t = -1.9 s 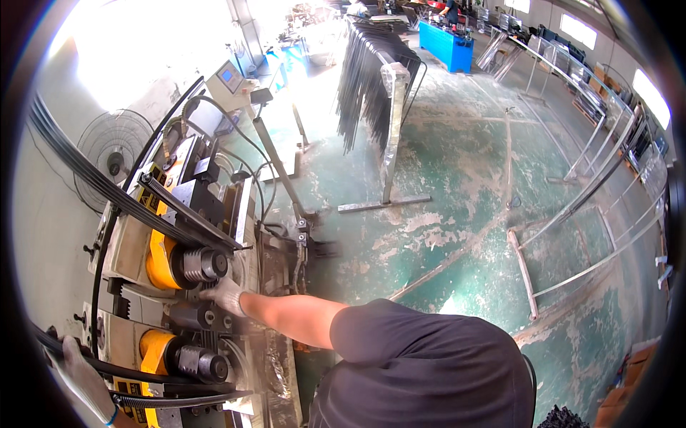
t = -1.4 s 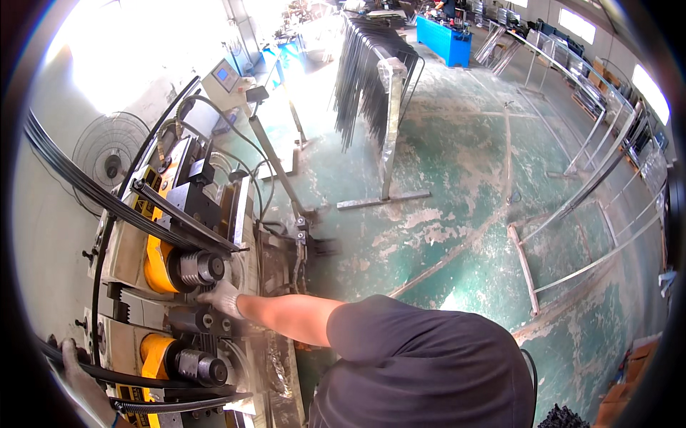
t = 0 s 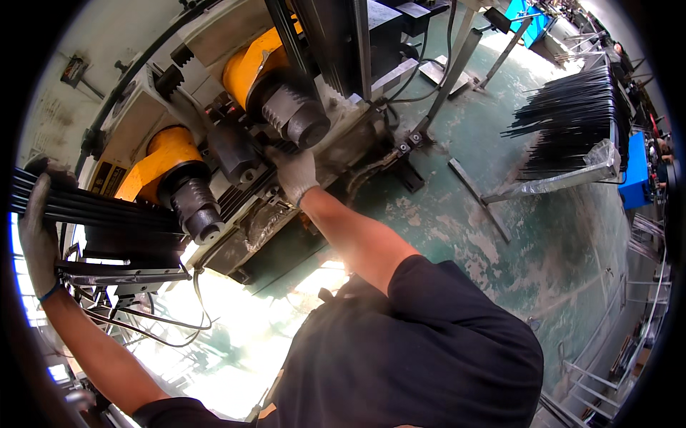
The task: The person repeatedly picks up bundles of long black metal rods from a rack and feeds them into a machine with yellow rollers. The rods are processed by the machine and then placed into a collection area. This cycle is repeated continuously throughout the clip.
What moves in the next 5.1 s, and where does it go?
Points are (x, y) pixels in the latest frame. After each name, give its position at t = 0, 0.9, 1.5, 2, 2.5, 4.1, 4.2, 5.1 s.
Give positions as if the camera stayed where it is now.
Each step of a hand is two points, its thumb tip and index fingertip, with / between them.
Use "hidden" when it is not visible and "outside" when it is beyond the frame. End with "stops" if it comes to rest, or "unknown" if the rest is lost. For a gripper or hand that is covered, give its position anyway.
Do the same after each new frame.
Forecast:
bundle of long black metal rods: (260, 183) (513, 238) (620, 200) (620, 159) hidden hidden hidden hidden
left hand: (51, 200)/(52, 173) (223, 410)/(207, 384) (462, 236)/(467, 231) (501, 216)/(491, 208) (457, 318)/(446, 314) outside outside (368, 427)/(364, 427)
right hand: (270, 152)/(275, 141) (488, 203)/(485, 200) (616, 176)/(617, 175) (618, 135)/(615, 140) (521, 227)/(521, 220) outside stops

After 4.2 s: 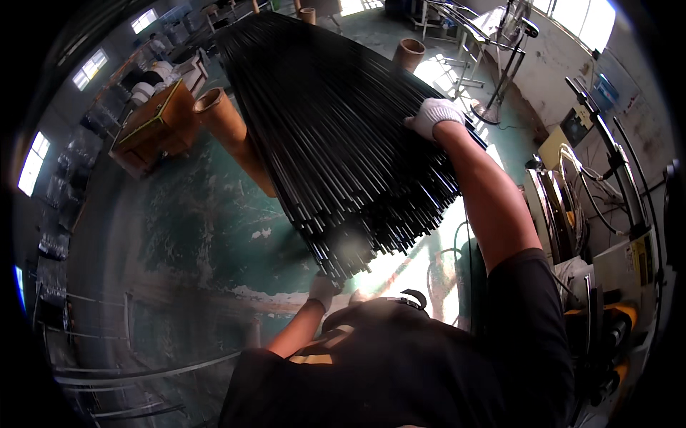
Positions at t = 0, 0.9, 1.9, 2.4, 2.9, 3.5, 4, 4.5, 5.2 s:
bundle of long black metal rods: hidden hidden (350, 83) (354, 69) (347, 71) (427, 152) (490, 291) (547, 344) (598, 331)
left hand: (339, 272)/(342, 273) (332, 291)/(335, 287) (341, 284)/(344, 285) (350, 279)/(351, 281) (334, 288)/(339, 282) (393, 302)/(395, 296) (516, 308)/(522, 309) (592, 270)/(591, 270) (605, 212)/(606, 214)
right hand: (404, 120)/(429, 116) (400, 113)/(418, 113) (425, 139)/(435, 155) (414, 134)/(433, 134) (421, 128)/(429, 133) (536, 331)/(542, 329) (513, 427)/(518, 425) outside (579, 392)/(582, 386)

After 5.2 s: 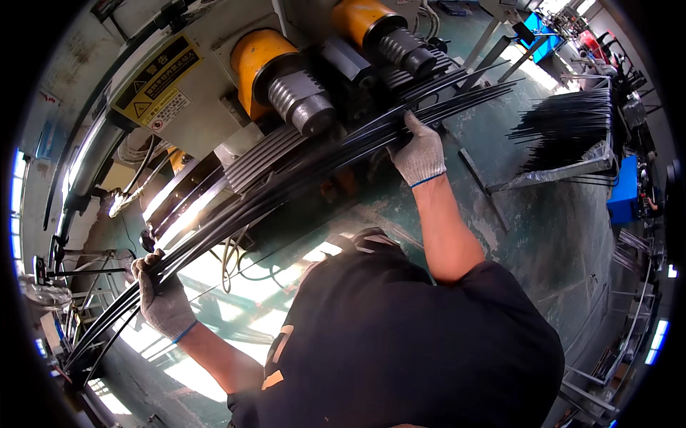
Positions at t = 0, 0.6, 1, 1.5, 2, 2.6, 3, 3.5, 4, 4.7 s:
bundle of long black metal rods: (305, 169) (331, 139) (330, 128) (334, 130) (350, 130) (318, 148) (300, 142) (256, 166) (255, 167) (275, 151)
left hand: (140, 275)/(139, 261) (146, 243)/(148, 234) (179, 221)/(183, 212) (157, 240)/(159, 233) (157, 241)/(161, 229) (189, 218)/(196, 205) (138, 287)/(138, 277) (116, 323)/(118, 316) (113, 321)/(113, 309) (113, 324)/(114, 309)
right hand: (409, 113)/(396, 109) (385, 89)/(384, 84) (360, 97)/(361, 88) (359, 95)/(357, 92) (396, 115)/(394, 111) (384, 149)/(378, 143) (386, 183)/(386, 182) (361, 248)/(364, 253) (335, 236)/(347, 237) (330, 247)/(339, 251)

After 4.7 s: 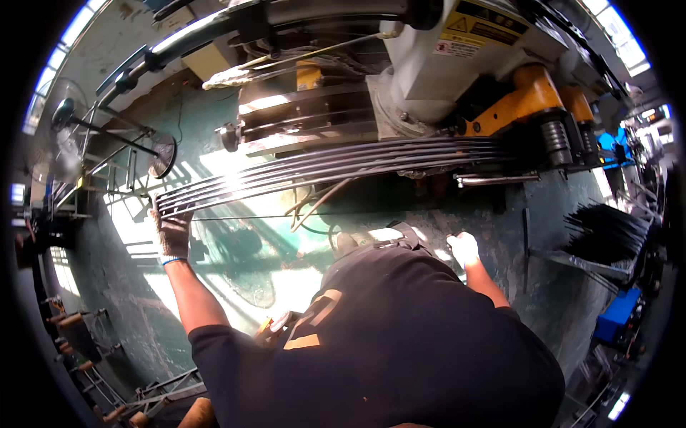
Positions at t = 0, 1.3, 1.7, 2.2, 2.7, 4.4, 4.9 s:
bundle of long black metal rods: (509, 152) (524, 167) (515, 141) (504, 136) (503, 131) (499, 117) (505, 125)
left hand: (149, 210)/(159, 191) (346, 205)/(350, 205) (361, 200)/(364, 202) (338, 172)/(357, 170) (290, 114)/(290, 102) (607, 39)/(597, 18) (611, 46)/(601, 28)
right hand: (450, 238)/(452, 245) (481, 205)/(484, 198) (479, 259)/(480, 260) (538, 182)/(536, 178) (557, 144)/(547, 138) (531, 130)/(531, 114) (547, 135)/(549, 126)

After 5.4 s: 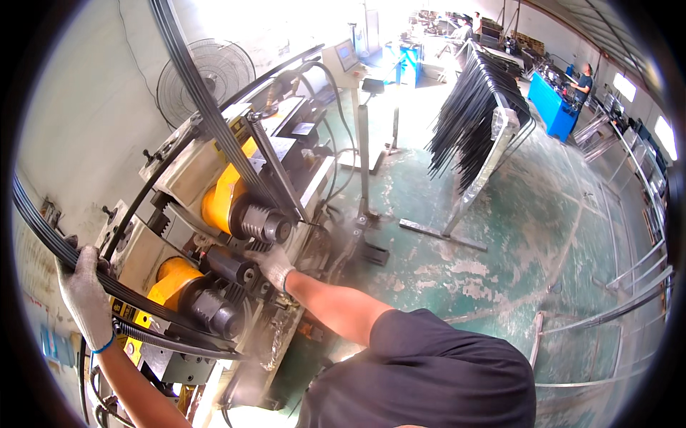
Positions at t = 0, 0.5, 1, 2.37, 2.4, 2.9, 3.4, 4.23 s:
bundle of long black metal rods: (252, 281) (253, 289) (253, 300) (496, 194) (502, 187) (512, 133) hidden hidden
left hand: (86, 246)/(82, 238) (74, 265)/(74, 255) (69, 284)/(72, 278) (359, 346)/(352, 328) (378, 331)/(372, 316) (457, 231)/(448, 227) (470, 265)/(463, 268) (494, 416)/(489, 418)
right hand: (252, 255)/(250, 246) (255, 259)/(254, 256) (254, 269)/(255, 267) (497, 165)/(499, 166) (503, 157)/(506, 159) (511, 111)/(511, 113) (477, 141)/(479, 133) outside

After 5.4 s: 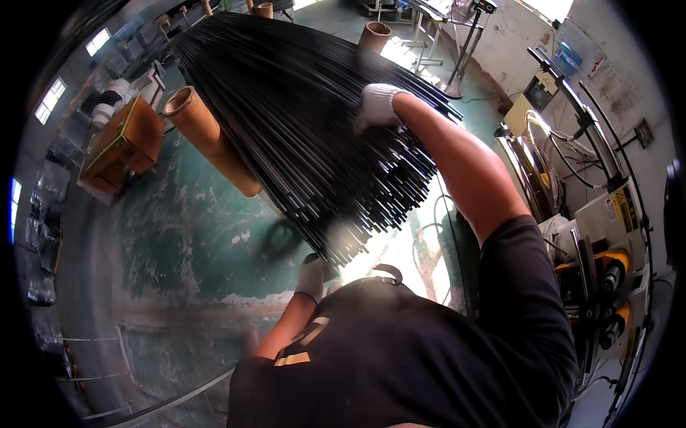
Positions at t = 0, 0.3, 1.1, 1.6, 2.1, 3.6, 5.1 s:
bundle of long black metal rods: hidden (287, 71) (309, 83) (363, 129) (441, 221) (592, 271) (566, 288)
left hand: (326, 259)/(328, 256) (315, 269)/(319, 269) (358, 281)/(356, 275) (388, 293)/(390, 286) (458, 228)/(467, 233) (586, 169)/(589, 173) (559, 181)/(560, 187)
right hand: (359, 129)/(370, 122) (365, 124)/(376, 129) (377, 157)/(395, 150) (446, 225)/(456, 219) (521, 386)/(528, 383) (587, 340)/(585, 339) (590, 320)/(588, 322)

